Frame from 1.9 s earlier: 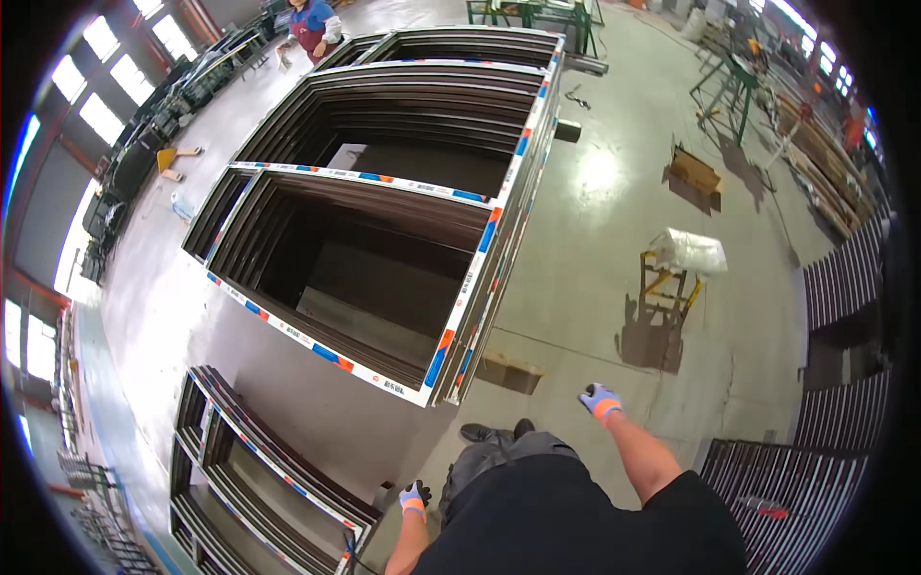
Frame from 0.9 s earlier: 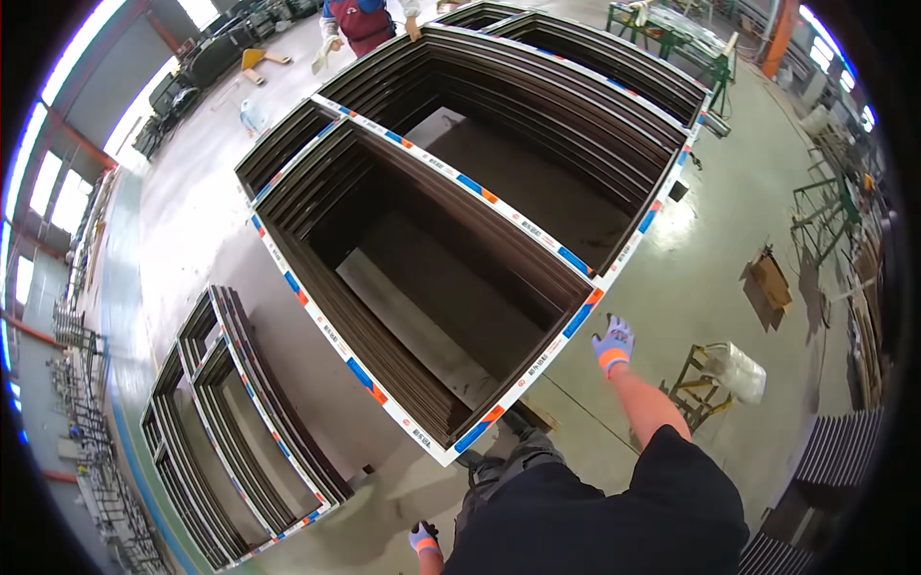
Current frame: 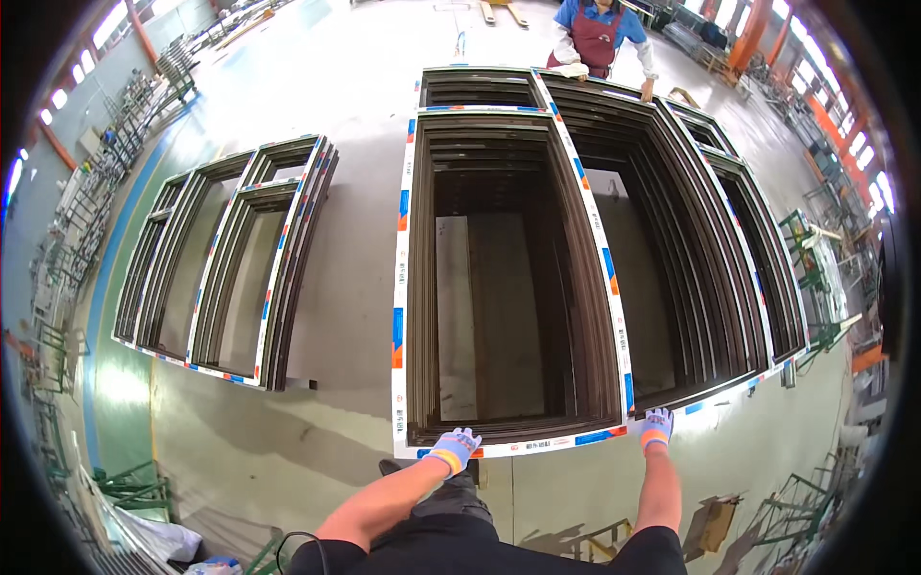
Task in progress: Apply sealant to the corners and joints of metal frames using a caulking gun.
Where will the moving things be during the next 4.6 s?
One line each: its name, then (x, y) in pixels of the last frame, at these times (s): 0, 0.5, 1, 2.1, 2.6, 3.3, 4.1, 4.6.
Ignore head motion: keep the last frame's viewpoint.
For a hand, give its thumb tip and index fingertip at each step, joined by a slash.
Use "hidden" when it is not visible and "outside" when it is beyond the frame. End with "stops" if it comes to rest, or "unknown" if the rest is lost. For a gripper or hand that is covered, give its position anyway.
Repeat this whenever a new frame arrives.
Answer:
large brown metal window frame with white tape: (640, 237) (618, 241) (515, 163) (232, 150) (175, 184) (126, 243) (187, 227) (212, 219)
left hand: (466, 451)/(476, 440) (427, 453)/(435, 440) (313, 517)/(303, 506) (173, 439)/(175, 442) (108, 347)/(108, 344) (129, 321)/(131, 315) (181, 313)/(184, 309) (189, 313)/(192, 309)
right hand: (647, 422)/(649, 415) (647, 412)/(641, 394) (530, 347)/(525, 319) (239, 297)/(244, 275) (186, 305)/(192, 289) (165, 334)/(174, 322) (220, 318)/(225, 312) (234, 317)/(241, 309)

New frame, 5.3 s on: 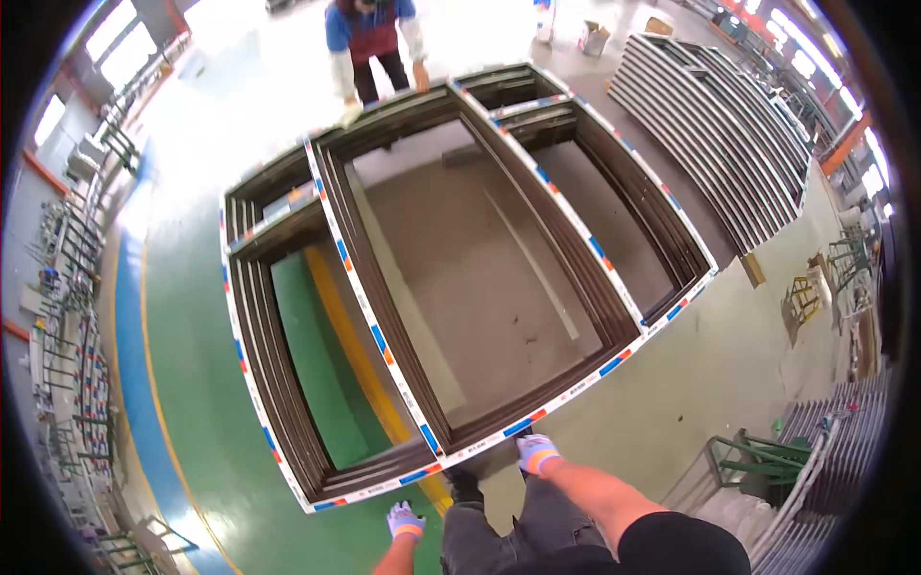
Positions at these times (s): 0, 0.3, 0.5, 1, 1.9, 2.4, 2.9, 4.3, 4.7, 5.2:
large brown metal window frame with white tape: (748, 108) (748, 108) (748, 108) (748, 108) (748, 108) (748, 108) (748, 108) (748, 108) (748, 108) (778, 116)
left hand: (425, 517)/(403, 503) (465, 486)/(450, 470) (479, 474)/(463, 458) (644, 435)/(629, 422) (790, 276)/(784, 274) (787, 264)/(779, 262) (800, 227)/(797, 228) (808, 199)/(804, 193) (807, 192)/(804, 189) (807, 205)/(804, 208)
right hand: (519, 462)/(526, 450) (650, 470)/(655, 464) (654, 531)/(654, 532) (642, 567)/(640, 569) (771, 398)/(765, 403) (818, 345)/(816, 347) (822, 305)/(821, 307) (813, 188)/(812, 185) (805, 171)/(801, 167) (805, 173)/(800, 171)

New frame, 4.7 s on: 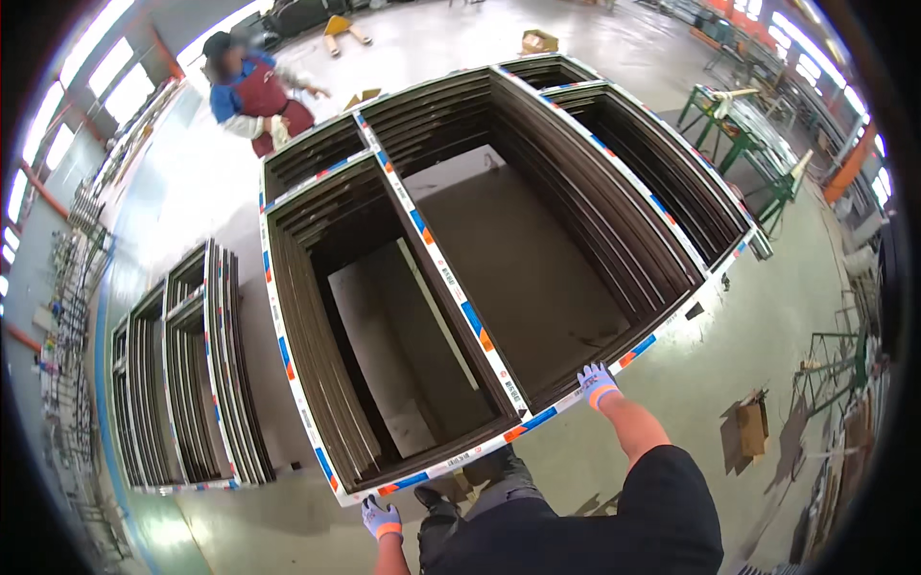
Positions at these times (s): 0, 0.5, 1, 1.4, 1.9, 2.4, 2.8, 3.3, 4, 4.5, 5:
large brown metal window frame with white tape: (518, 230) (516, 208) (503, 217) (371, 303) (233, 329) (148, 360) (118, 389) (100, 403) (85, 435) (91, 436) (100, 433)
left hand: (392, 506)/(370, 496) (410, 520)/(400, 520) outside outside outside outside outside (112, 502)/(108, 498) (107, 486)/(108, 483) (112, 490)/(112, 487) (116, 483)/(117, 478)
right hand: (586, 387)/(581, 371) (585, 395)/(578, 381) (571, 408)/(562, 390) (446, 455)/(438, 440) (291, 462)/(289, 452) (197, 464)/(197, 458) (157, 471)/(157, 463) (134, 478)/(136, 469) (119, 488)/(123, 485) (123, 489)/(125, 486) (125, 481)/(128, 479)

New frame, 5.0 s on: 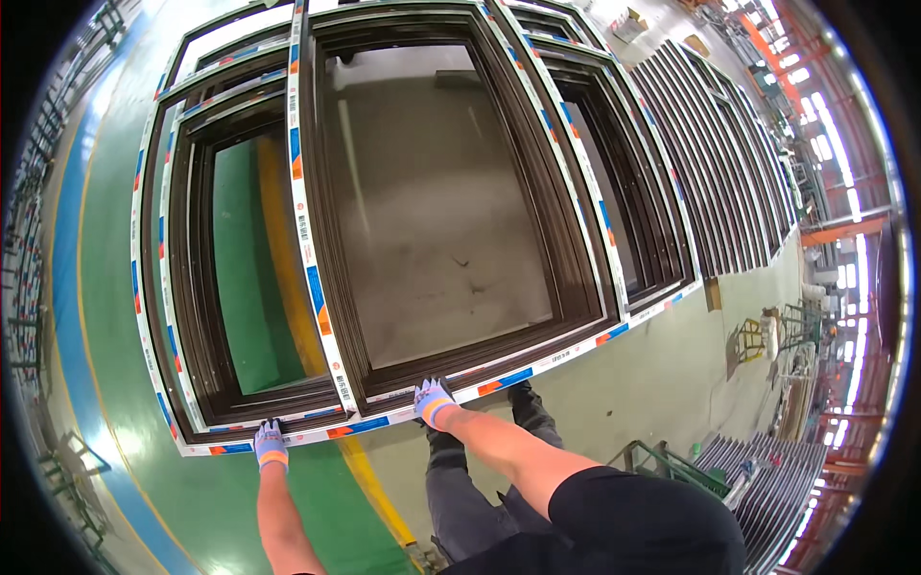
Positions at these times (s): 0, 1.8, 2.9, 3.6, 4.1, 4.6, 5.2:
large brown metal window frame with white tape: (446, 201) (543, 219) (557, 211) (693, 196) stops
left hand: (279, 439)/(274, 420) (482, 390)/(475, 367) (487, 392)/(478, 365) (662, 370)/(657, 350) (712, 344)/(702, 334) (752, 307)/(744, 303) (777, 334)/(773, 330)
right hand: (420, 403)/(418, 388) (587, 342)/(582, 332) (594, 336)/(590, 329) (725, 429)/(713, 422) (796, 452)/(798, 433) (728, 446)/(725, 444) (747, 432)/(744, 429)

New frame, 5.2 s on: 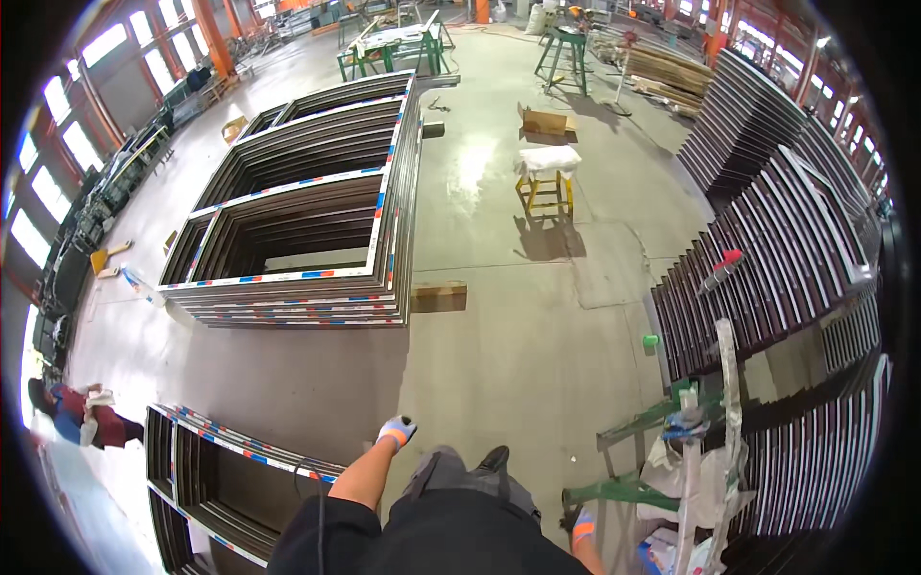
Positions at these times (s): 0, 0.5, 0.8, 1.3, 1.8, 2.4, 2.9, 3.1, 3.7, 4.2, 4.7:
caulking gun with red handle: (721, 270) (721, 270) (721, 270) (720, 268) (715, 256) (597, 238) (403, 275) (354, 307) (238, 321) (192, 312) (151, 311)
left hand: (415, 427)/(409, 424) (454, 363)/(452, 368) (498, 249)/(496, 248) (536, 331)/(535, 338) (539, 324)/(534, 334) (482, 376)/(479, 385) (375, 315)/(390, 307) (311, 310)/(328, 293) (197, 310)/(208, 303) (157, 304)/(165, 301) (123, 303)/(132, 302)
right hand: (581, 504)/(568, 512) (644, 338)/(640, 338) (680, 284)/(678, 291) (736, 243)/(727, 243) (734, 230)/(726, 230) (604, 233)/(599, 241) (408, 258)/(402, 266) (344, 265)/(339, 269) (221, 278)/(215, 282) (166, 277)/(165, 281) (134, 270)/(132, 277)

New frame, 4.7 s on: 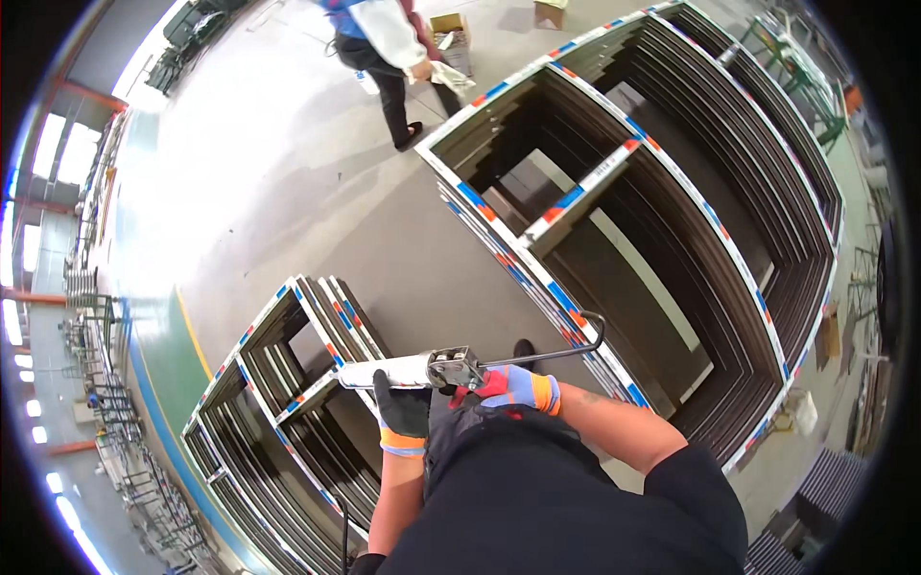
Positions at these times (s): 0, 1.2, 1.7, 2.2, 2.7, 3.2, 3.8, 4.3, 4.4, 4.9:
caulking gun with red handle: (432, 371) (366, 52) (379, 22) (483, 27) (545, 59) (556, 94) (594, 153) (607, 152) stops
left hand: (373, 371)/(397, 356) (348, 77)/(367, 82) (386, 46)/(393, 57) (488, 61)/(489, 72) (547, 84)/(542, 94) (621, 115)/(628, 111) (649, 148)/(646, 144) stops
right hand: (485, 403)/(458, 390) (368, 100)/(367, 98) (360, 69)/(369, 69) (432, 70)/(450, 75) (482, 64)/(498, 68) (516, 71)/(528, 77) (572, 122)/(577, 128) (588, 126)/(593, 134) stops

